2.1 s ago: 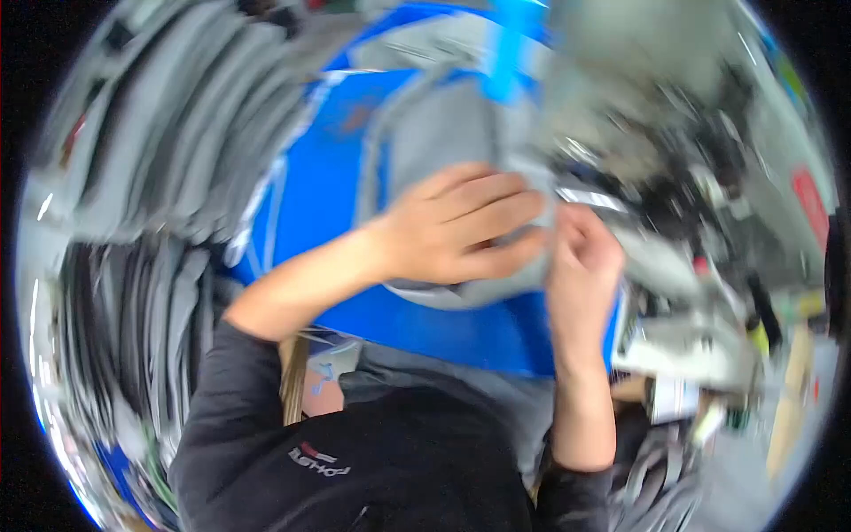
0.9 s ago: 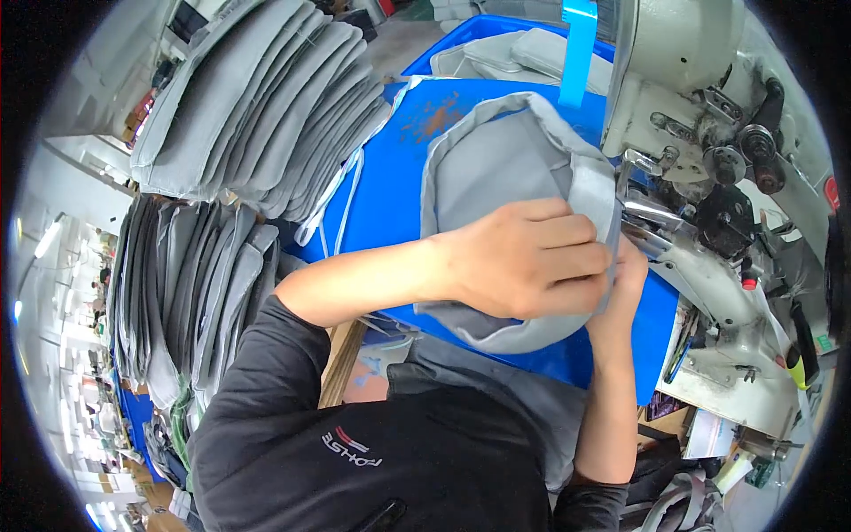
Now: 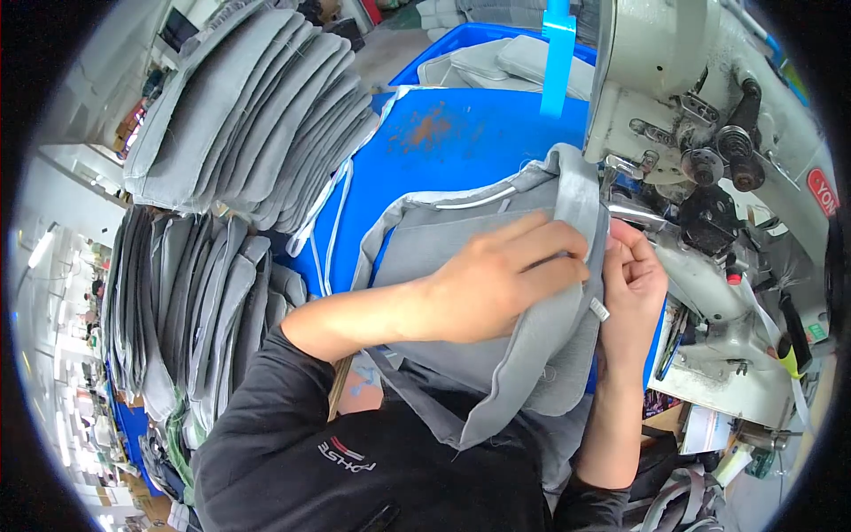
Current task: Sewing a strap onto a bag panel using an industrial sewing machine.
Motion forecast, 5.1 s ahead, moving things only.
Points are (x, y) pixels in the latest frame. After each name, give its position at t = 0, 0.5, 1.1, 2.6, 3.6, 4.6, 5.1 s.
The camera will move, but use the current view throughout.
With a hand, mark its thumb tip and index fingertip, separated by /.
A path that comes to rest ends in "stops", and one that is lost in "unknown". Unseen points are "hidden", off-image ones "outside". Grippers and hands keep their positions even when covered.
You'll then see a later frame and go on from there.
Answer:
gray fabric bag panel with side strap: (489, 286) (531, 285) (513, 289) (503, 224) (505, 202) (493, 299) (494, 315)
left hand: (548, 294)/(576, 275) (544, 285)/(558, 255) (540, 294)/(574, 264) (563, 286)/(586, 266) (558, 277)/(587, 264) (563, 275)/(588, 243) (547, 260)/(594, 229)
right hand: (605, 242)/(602, 226) (575, 242)/(585, 224) (572, 257)/(582, 248) (595, 237)/(594, 227) (555, 249)/(565, 250) (571, 254)/(567, 274) (595, 263)/(596, 259)

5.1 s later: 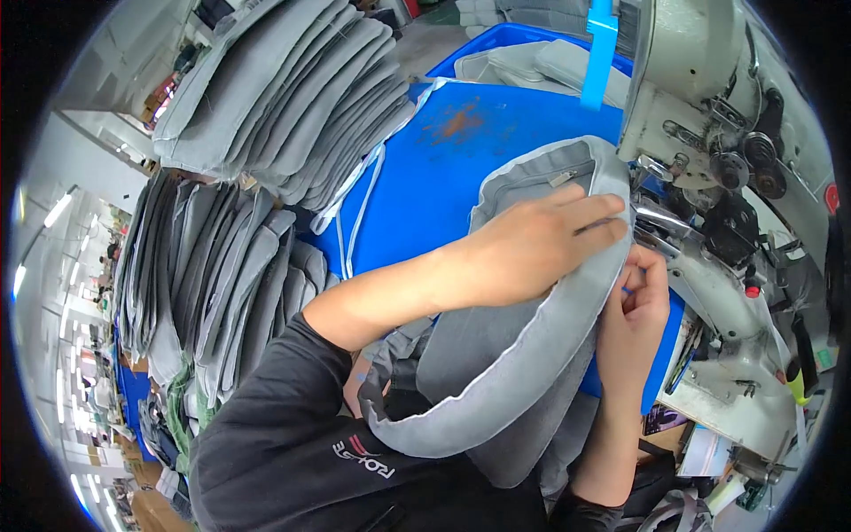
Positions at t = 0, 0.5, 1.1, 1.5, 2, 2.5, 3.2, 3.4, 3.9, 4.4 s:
gray fabric bag panel with side strap: (512, 306) (511, 302) (528, 285) (533, 281) (549, 268) (552, 258) (554, 216) (556, 217) (566, 226) (557, 205)
left hand: (569, 255)/(617, 227) (590, 240)/(626, 210) (583, 271)/(626, 226) (580, 275)/(619, 243) (566, 234)/(604, 207) (553, 294)/(599, 264) (579, 255)/(616, 224) (572, 236)/(611, 207) (568, 243)/(601, 213) (591, 285)/(615, 270)
right hand: (615, 263)/(617, 259) (627, 250)/(626, 235) (631, 246)/(629, 235) (631, 246)/(629, 233) (609, 222)/(610, 214) (597, 285)/(586, 283) (628, 237)/(608, 255) (621, 234)/(610, 250) (575, 257)/(577, 287) (605, 273)/(595, 284)

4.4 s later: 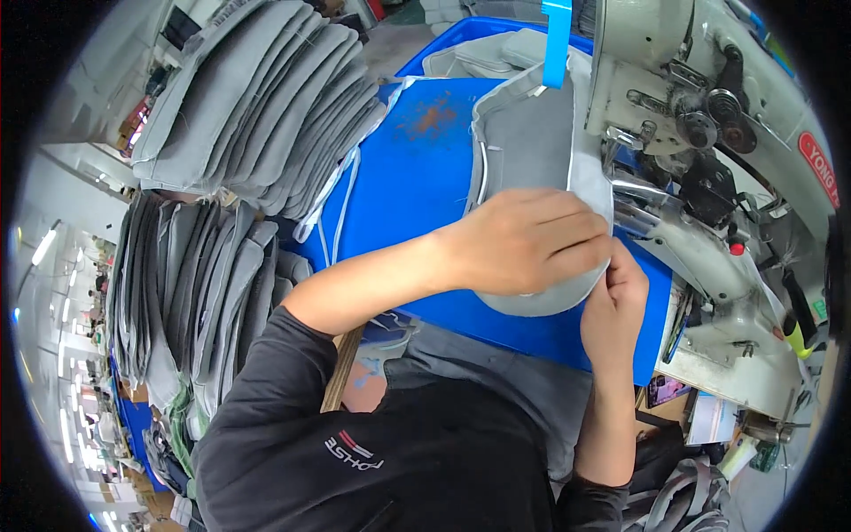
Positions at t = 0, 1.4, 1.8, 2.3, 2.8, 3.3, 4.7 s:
gray fabric bag panel with side strap: (539, 186) (543, 190) (531, 174) (534, 168) (497, 221) (494, 230) (493, 209)
left hand: (580, 261)/(601, 244) (559, 243)/(582, 227) (563, 239)/(576, 222) (587, 245)/(609, 222) (564, 239)/(585, 221) (569, 251)/(591, 222) (547, 230)/(602, 207)
right hand: (592, 249)/(583, 261) (560, 226)/(570, 229) (565, 234)/(573, 240) (566, 236)/(572, 234) (594, 215)/(590, 229) (586, 224)/(584, 243) (602, 235)/(599, 264)

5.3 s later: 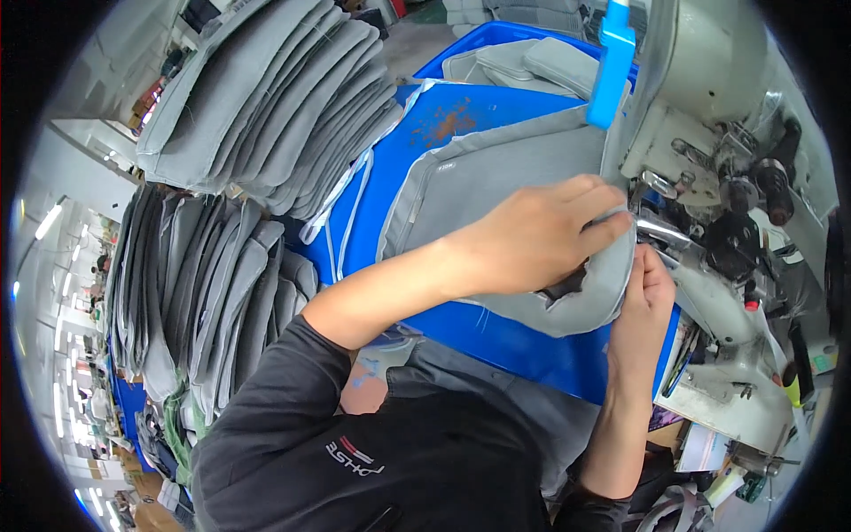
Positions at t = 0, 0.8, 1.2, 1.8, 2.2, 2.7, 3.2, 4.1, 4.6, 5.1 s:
gray fabric bag panel with side strap: (512, 219) (520, 203) (520, 192) (520, 192) (520, 194) (517, 185) (512, 195) (502, 295) (508, 328) (515, 317)
left hand: (575, 248)/(630, 224) (593, 249)/(625, 245) (602, 246)/(625, 237) (618, 233)/(594, 188) (618, 223)/(592, 192) (606, 243)/(601, 194) (612, 225)/(603, 188) (587, 255)/(614, 241) (582, 272)/(619, 256) (578, 264)/(630, 250)
right hand: (634, 246)/(609, 263) (627, 255)/(611, 269) (635, 243)/(618, 256) (600, 270)/(601, 288) (583, 273)/(596, 289) (587, 261)/(598, 271) (584, 253)/(593, 265) (617, 249)/(613, 256) (620, 267)/(624, 248) (622, 280)/(627, 254)

